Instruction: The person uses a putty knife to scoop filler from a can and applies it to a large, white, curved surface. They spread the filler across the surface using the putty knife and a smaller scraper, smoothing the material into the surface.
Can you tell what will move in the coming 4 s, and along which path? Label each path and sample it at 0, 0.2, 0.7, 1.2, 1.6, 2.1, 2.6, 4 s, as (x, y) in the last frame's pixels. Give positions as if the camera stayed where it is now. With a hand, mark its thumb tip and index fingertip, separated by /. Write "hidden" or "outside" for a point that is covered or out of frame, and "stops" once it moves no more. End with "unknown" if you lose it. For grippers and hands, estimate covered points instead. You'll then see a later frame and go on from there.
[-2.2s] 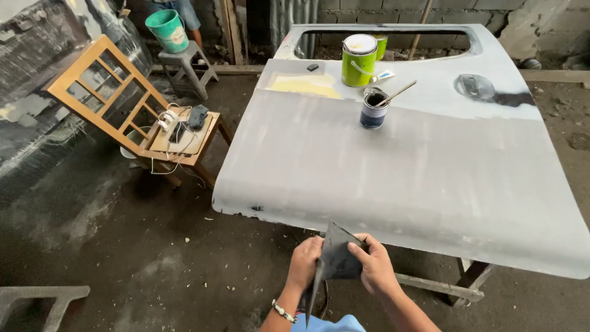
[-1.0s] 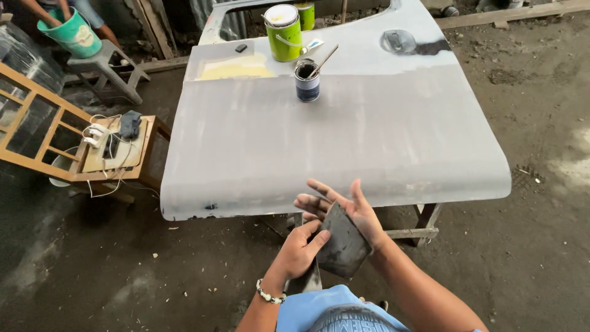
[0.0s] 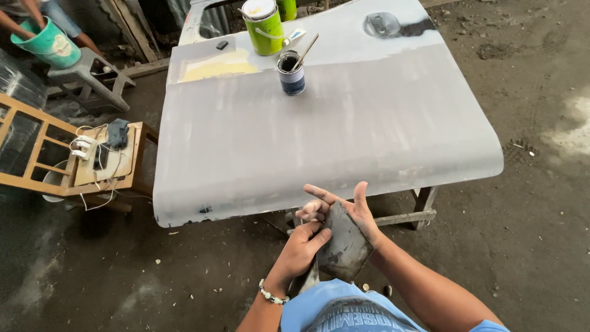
grey metal scraper blade: (345, 243) (346, 246) (347, 241) (343, 247) (342, 258) (348, 252) (344, 247) (338, 235)
grey metal scraper blade: (309, 277) (308, 279) (311, 276) (303, 287) (302, 295) (309, 297) (308, 297) (307, 289)
left hand: (328, 232)/(333, 235) (328, 233)/(334, 234) (330, 230)/(334, 236) (324, 234)/(318, 244) (325, 243)/(333, 247) (330, 243)/(334, 251) (326, 240)/(326, 251) (318, 227)/(322, 240)
right hand: (366, 182)/(305, 189) (369, 186)/(305, 191) (370, 174)/(311, 178) (358, 195)/(297, 194) (358, 187)/(295, 186) (356, 177)/(294, 183) (345, 173)/(289, 186) (398, 184)/(326, 160)

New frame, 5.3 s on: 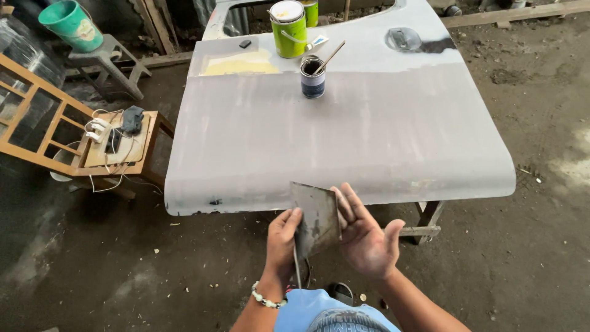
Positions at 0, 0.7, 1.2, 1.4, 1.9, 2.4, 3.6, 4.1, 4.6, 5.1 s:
grey metal scraper blade: (316, 218) (335, 225) (340, 229) (334, 224) (329, 218) (342, 231) (334, 239) (334, 247) (333, 251) (314, 250)
grey metal scraper blade: (298, 267) (311, 270) (311, 276) (310, 273) (307, 269) (312, 273) (305, 281) (299, 285) (301, 285) (292, 281)
left hand: (297, 211)/(308, 217) (316, 216)/(327, 223) (320, 220)/(329, 229) (315, 216)/(327, 222) (309, 211)/(320, 218) (322, 220)/(331, 229) (321, 231)/(313, 242) (323, 241)/(307, 249) (321, 242)/(311, 251) (305, 243)/(303, 245)
right hand: (406, 220)/(343, 187) (425, 228)/(378, 175) (434, 219)/(379, 170) (421, 228)/(375, 174) (417, 225)/(368, 179) (396, 231)/(345, 198) (348, 223)/(344, 225) (328, 213)/(327, 217) (328, 224)/(324, 210) (308, 220)/(309, 205)

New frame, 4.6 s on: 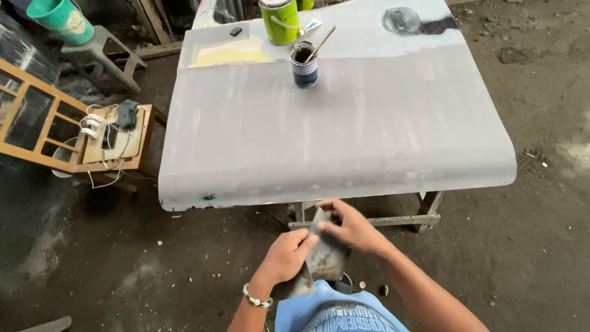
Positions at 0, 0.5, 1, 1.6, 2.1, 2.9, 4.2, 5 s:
grey metal scraper blade: (328, 247) (309, 245) (270, 241) (264, 263) (257, 247) (255, 227) (292, 142) (291, 138)
grey metal scraper blade: (296, 282) (286, 277) (247, 270) (229, 291) (235, 277) (245, 250) (286, 135) (283, 137)
small blue and white filler can with stick: (305, 67) (305, 67) (305, 67) (305, 67) (305, 67) (305, 67) (305, 67) (286, 61)
left hand: (316, 239)/(306, 247) (300, 239)/(298, 240) (258, 228)/(256, 238) (254, 256)/(254, 258) (243, 233)/(249, 242) (235, 203)/(239, 212) (289, 135)/(282, 134) (301, 65)/(277, 54)
right hand: (323, 220)/(319, 205) (303, 215)/(304, 200) (263, 216)/(265, 206) (253, 234)/(263, 238) (274, 228)/(278, 218) (266, 234)/(268, 246) (330, 115)/(330, 113) (287, 127)/(287, 111)

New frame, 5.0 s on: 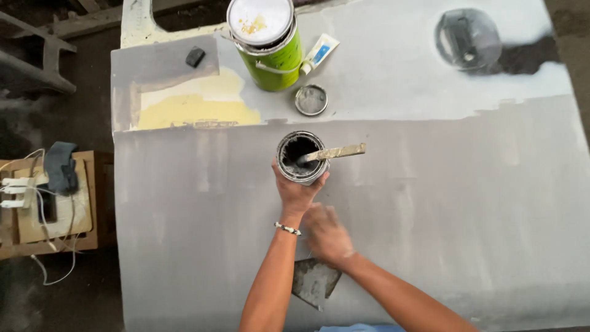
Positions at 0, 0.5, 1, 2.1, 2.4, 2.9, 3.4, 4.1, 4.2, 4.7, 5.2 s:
grey metal scraper blade: (318, 279) (318, 279) (318, 279) (318, 279) (331, 277) (360, 260) (372, 186) (409, 153) (414, 150) (401, 154) (464, 138)
grey metal scraper blade: (312, 285) (312, 285) (312, 285) (308, 273) (318, 271) (343, 247) (350, 180) (353, 176) (353, 176) (353, 174) (370, 186)
small blue and white filler can with stick: (302, 159) (267, 194) (264, 186) (273, 167) stops
left hand: (330, 176)/(288, 154) (296, 208)/(256, 186) (289, 194)/(251, 178) (325, 282)/(282, 266) (331, 277)/(290, 272) (349, 250)/(333, 251) (350, 182)/(348, 179) (337, 173)/(339, 172) (337, 173)/(339, 174) (339, 170)/(341, 171) (352, 172)/(349, 173)
right hand: (309, 241)/(305, 213) (382, 159)/(405, 142) (381, 159)/(409, 143) (420, 169)/(441, 145) (368, 185)/(376, 155) (377, 168)/(391, 140) (385, 167)/(392, 146) (401, 170)/(389, 147) (403, 160)/(393, 138) (392, 162)/(385, 141) (436, 148)/(443, 125)

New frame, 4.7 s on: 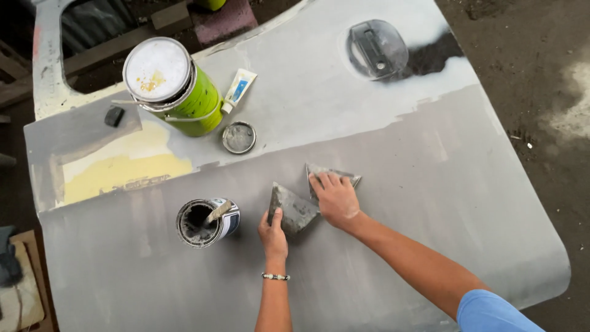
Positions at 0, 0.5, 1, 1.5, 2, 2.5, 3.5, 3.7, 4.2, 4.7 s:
grey metal scraper blade: (332, 182) (390, 154) (452, 182) (406, 158) (377, 226) (419, 239) (464, 291) (460, 277) (464, 192) (483, 132)
grey metal scraper blade: (290, 209) (314, 218) (327, 209) (357, 202) (343, 189) (351, 190) (367, 201) (393, 212) (421, 173) (441, 154)
left hand: (278, 207)/(282, 206) (292, 205)/(291, 205) (303, 201)/(299, 202) (325, 193)/(317, 190) (314, 188)/(306, 187) (318, 191)/(309, 191) (333, 190)/(324, 189) (357, 199)/(348, 195) (378, 171)/(368, 167) (394, 156)/(383, 149)
right hand: (328, 189)/(317, 169) (368, 166)/(371, 142) (423, 179)/(440, 164) (390, 161)/(397, 143) (358, 243)/(355, 216) (399, 255)/(399, 227) (441, 291)/(443, 273) (438, 280)/(440, 261) (432, 210)/(438, 184) (459, 141)/(460, 122)

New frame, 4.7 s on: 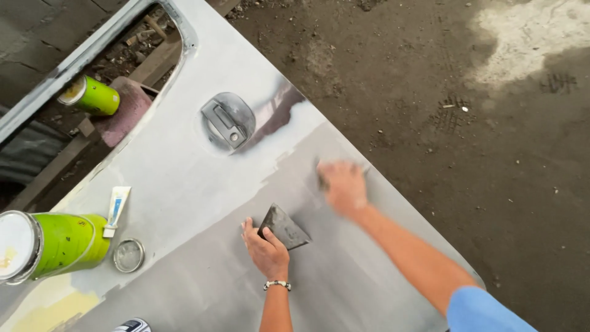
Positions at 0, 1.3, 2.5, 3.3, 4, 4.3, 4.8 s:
grey metal scraper blade: (339, 174) (506, 326) outside outside outside outside outside
grey metal scraper blade: (284, 229) outside outside outside outside outside outside
left hand: (266, 227)/(255, 223) outside outside outside outside outside outside
right hand: (328, 184)/(321, 167) (524, 326)/(523, 318) outside outside outside outside outside

